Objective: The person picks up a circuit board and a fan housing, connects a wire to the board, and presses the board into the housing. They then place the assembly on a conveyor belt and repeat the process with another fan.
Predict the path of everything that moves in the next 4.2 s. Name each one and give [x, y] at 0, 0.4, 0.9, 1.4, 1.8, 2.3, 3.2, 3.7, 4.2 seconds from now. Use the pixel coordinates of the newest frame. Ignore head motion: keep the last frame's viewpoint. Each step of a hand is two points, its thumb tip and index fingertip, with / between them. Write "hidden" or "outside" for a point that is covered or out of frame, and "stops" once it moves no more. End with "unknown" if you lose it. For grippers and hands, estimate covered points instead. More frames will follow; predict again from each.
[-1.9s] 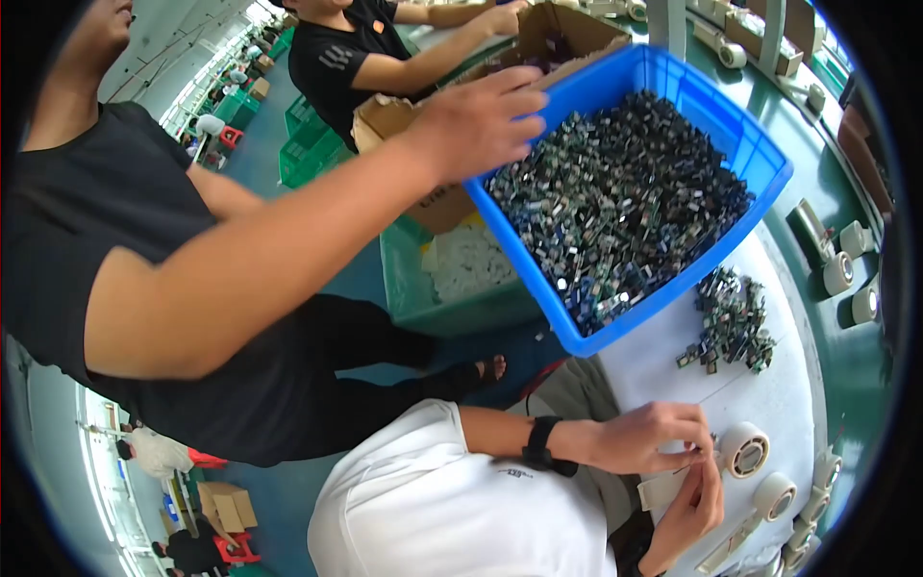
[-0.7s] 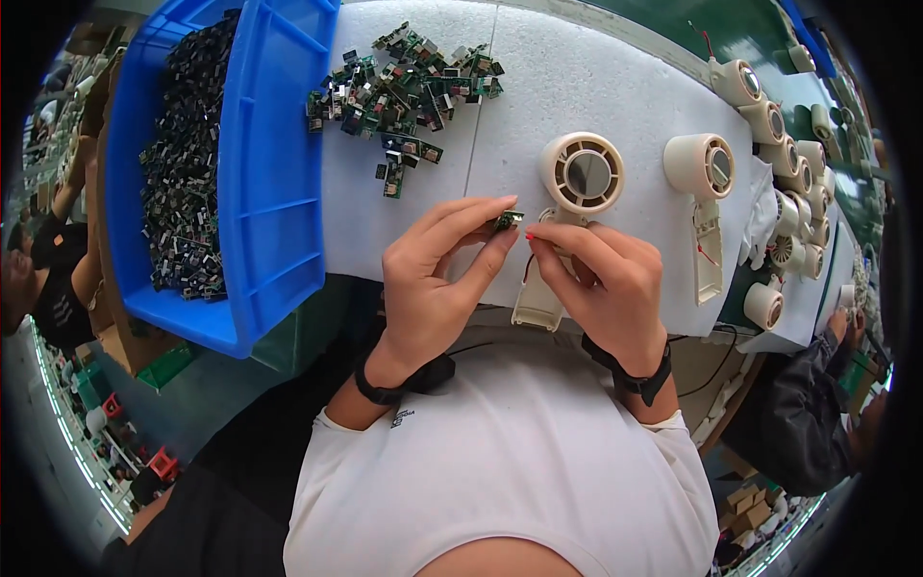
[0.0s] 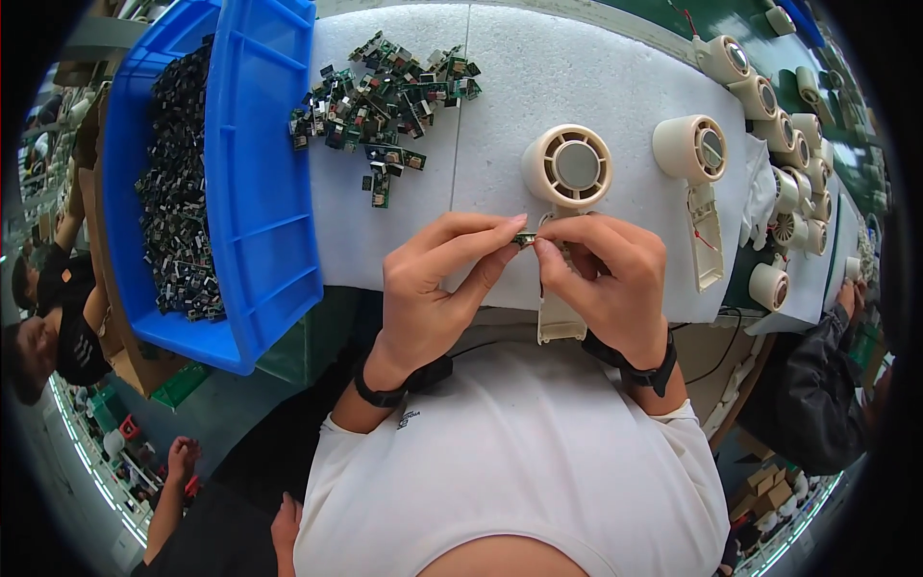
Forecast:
small green circuit board: [525, 238] [532, 246] [543, 247] [559, 213] [558, 195] [550, 220] [534, 219] [552, 219] [559, 222]
left hand: [497, 253]/[518, 220] [509, 266]/[533, 235] [512, 262]/[540, 237] [552, 230]/[559, 201] [551, 215]/[559, 189] [547, 233]/[554, 200] [519, 235]/[530, 213] [523, 230]/[537, 202] [536, 247]/[554, 217]
right hand: [544, 244]/[544, 236] [550, 256]/[553, 243] [556, 256]/[557, 239] [583, 272]/[568, 257] [570, 226]/[559, 209] [573, 237]/[574, 226] [548, 230]/[550, 216] [563, 233]/[567, 226] [569, 230]/[570, 224]

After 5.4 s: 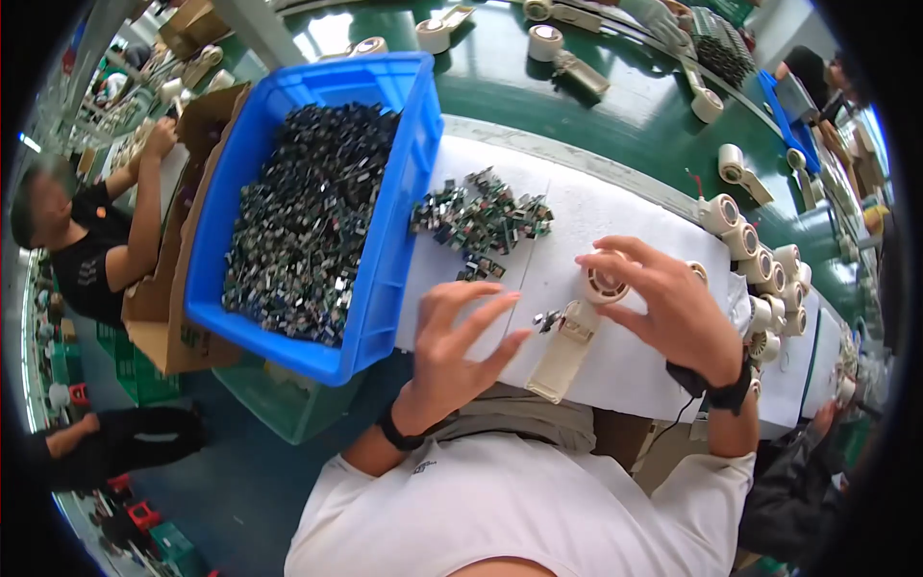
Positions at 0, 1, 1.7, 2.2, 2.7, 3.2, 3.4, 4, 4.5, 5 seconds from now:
cream handheld fan housing: [586, 314] [511, 21] [511, 21] [511, 21] hidden hidden hidden hidden hidden hidden
cream handheld fan housing: [440, 29] [440, 29] [478, 27] [588, 312] [578, 334] stops
small green circuit board: hidden [478, 295] [460, 305] [479, 318] [513, 373] [506, 365] [514, 370] [533, 393] [533, 389] [527, 351]
left hand: [517, 327]/[526, 301] [471, 318]/[484, 296] [469, 333]/[468, 318] [480, 328]/[475, 304] [506, 375]/[515, 353] [497, 376]/[510, 353] [501, 377]/[516, 353] [520, 400]/[540, 381] [520, 396]/[537, 376] [514, 364]/[528, 332]
right hand: [607, 310]/[586, 262] [424, 68]/[429, 38] [479, 69]/[483, 50] [630, 340]/[607, 301] [597, 377]/[573, 332] [549, 375]/[543, 351] [548, 355]/[548, 337] [565, 367]/[563, 351] [552, 363]/[552, 346] [551, 361]/[550, 337]

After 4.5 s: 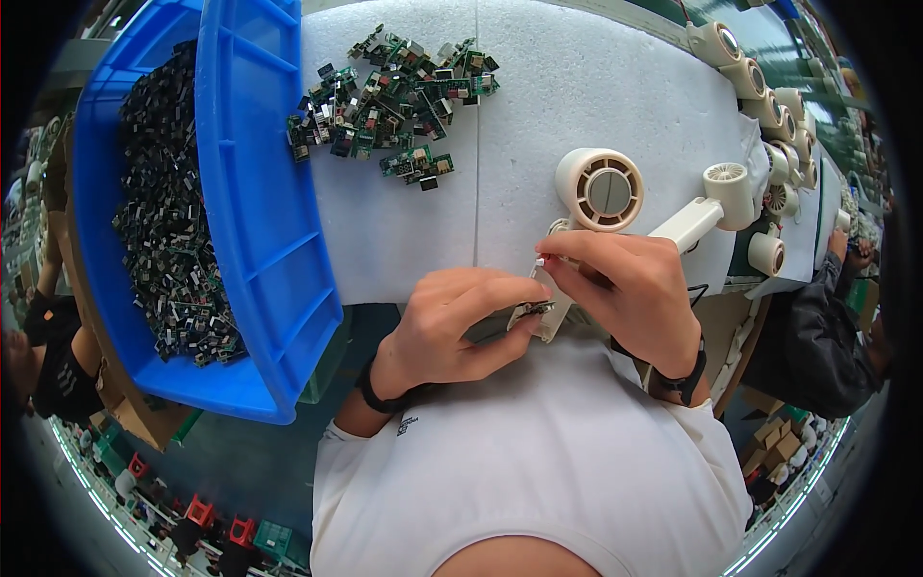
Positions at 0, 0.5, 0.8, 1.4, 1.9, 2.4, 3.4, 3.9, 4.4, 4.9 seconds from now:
small green circuit board: [535, 307] [515, 261] [534, 277] [476, 234] [503, 230] [497, 230] [486, 259] [523, 255] [550, 227] [554, 225]
left hand: [521, 316]/[538, 294] [502, 280]/[510, 238] [521, 289]/[541, 260] [462, 246]/[459, 218] [475, 235]/[477, 206] [466, 237]/[474, 209] [446, 264]/[457, 244] [491, 270]/[513, 239] [527, 247]/[547, 208] [534, 246]/[553, 207]
right hand: [552, 265]/[547, 246] [548, 259]/[541, 232] [548, 263]/[534, 232] [534, 268]/[532, 242] [540, 249]/[549, 225] [540, 247]/[555, 233] [541, 275]/[553, 250] [557, 260]/[566, 239] [583, 254]/[588, 227] [579, 286]/[566, 261]

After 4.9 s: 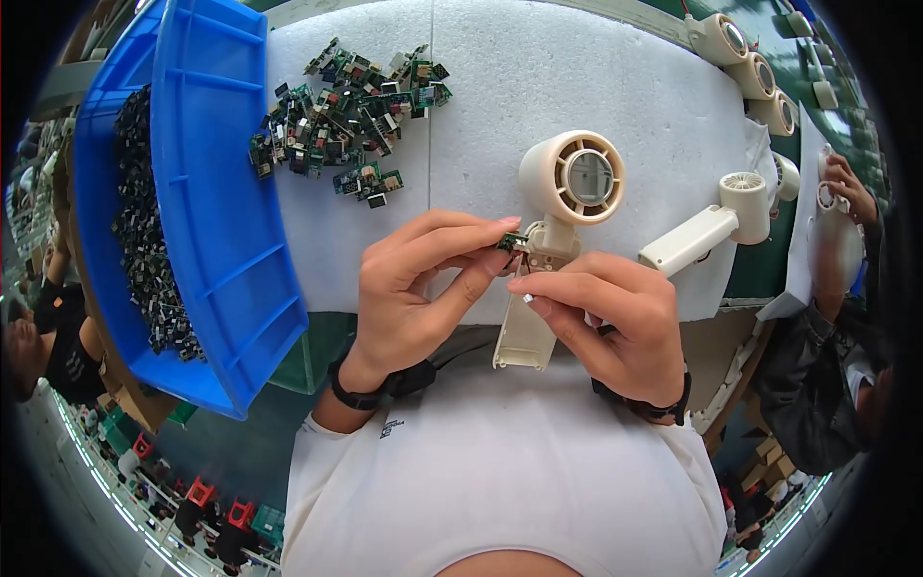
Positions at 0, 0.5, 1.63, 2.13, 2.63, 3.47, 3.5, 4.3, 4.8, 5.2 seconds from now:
cream handheld fan housing: [555, 231] [555, 231] [555, 231] [555, 231] [555, 231] [512, 232] [508, 225] outside outside outside
small green circuit board: [513, 242] [525, 253] [524, 259] [527, 252] [524, 250] [441, 229] [432, 223] hidden hidden hidden
cream handheld fan housing: hidden hidden hidden hidden hidden hidden hidden hidden outside [621, 27]
left hand: [492, 263]/[510, 224] [492, 266]/[516, 234] [492, 269]/[520, 251] [500, 264]/[520, 244] [500, 264]/[521, 245] [425, 241]/[435, 212] [413, 240]/[419, 211] [400, 219]/[404, 184] [376, 230]/[385, 207] [377, 230]/[394, 214]
right hand: [538, 309]/[519, 284] [553, 268]/[550, 252] [551, 273]/[546, 260] [538, 266]/[541, 254] [533, 263]/[535, 251] [531, 199]/[492, 130] [522, 200]/[479, 135] outside outside [639, 169]/[600, 159]

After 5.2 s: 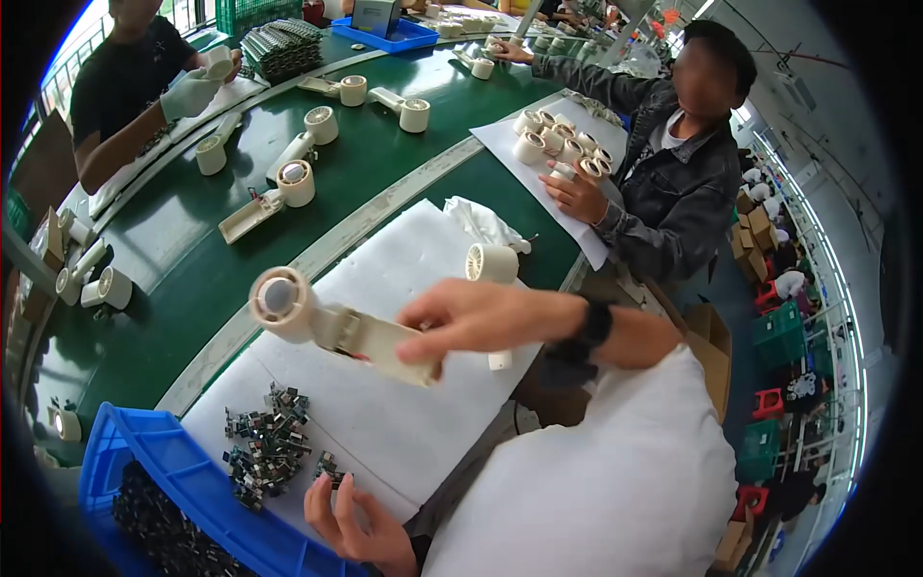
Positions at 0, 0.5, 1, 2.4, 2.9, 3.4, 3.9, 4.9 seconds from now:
cream handheld fan housing: [329, 326] [405, 387] [432, 392] [407, 388] [400, 405] [405, 398] [414, 391] [417, 390]
small green circuit board: [332, 477] [352, 492] [416, 470] [437, 469] [439, 476] [418, 480] [400, 446] [406, 446]
left hand: [343, 496]/[342, 480] [355, 512]/[362, 497] [408, 491]/[402, 472] [408, 472]/[391, 466] [454, 493]/[450, 475] [444, 494]/[434, 482] [404, 461]/[387, 440] [402, 462]/[388, 438]
right hand: [401, 357]/[391, 362] [461, 413]/[452, 413] [471, 446]/[471, 436] [406, 405]/[401, 391] [397, 414]/[391, 396] [410, 414]/[389, 402] [433, 411]/[393, 410] [420, 419]/[399, 411]

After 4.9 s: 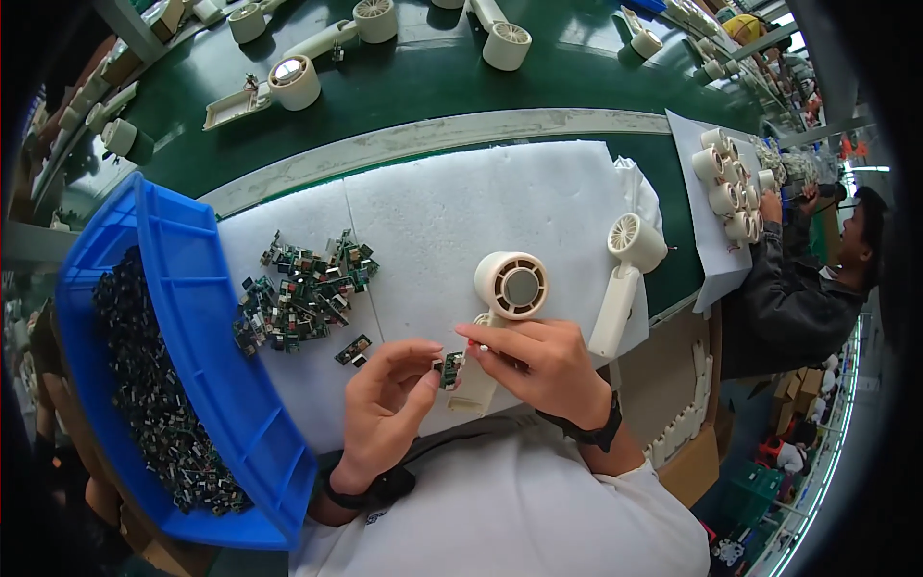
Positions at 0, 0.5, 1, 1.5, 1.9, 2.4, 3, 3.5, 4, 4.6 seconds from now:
cream handheld fan housing: [498, 317] [498, 317] [498, 317] [498, 317] [498, 317] [496, 329] [500, 336] stops
small green circuit board: [450, 369] [449, 358] [448, 355] [452, 345] [464, 353] [472, 340] [478, 341] [485, 351] [472, 361] [440, 355]
left hand: [434, 381]/[437, 350] [432, 371]/[440, 339] [446, 373]/[441, 340] [446, 358]/[447, 322] [448, 365]/[454, 342] [449, 354]/[457, 330] [460, 360]/[466, 329] [464, 367]/[476, 345] [449, 372]/[463, 350] [415, 370]/[427, 348]
right hand: [481, 349]/[468, 330] [482, 344]/[472, 332] [483, 364]/[478, 353] [483, 350]/[480, 344] [483, 359]/[480, 352] [484, 356]/[481, 343] [500, 354]/[497, 341] [508, 355]/[503, 344] [479, 372]/[483, 359] [481, 353]/[487, 307]

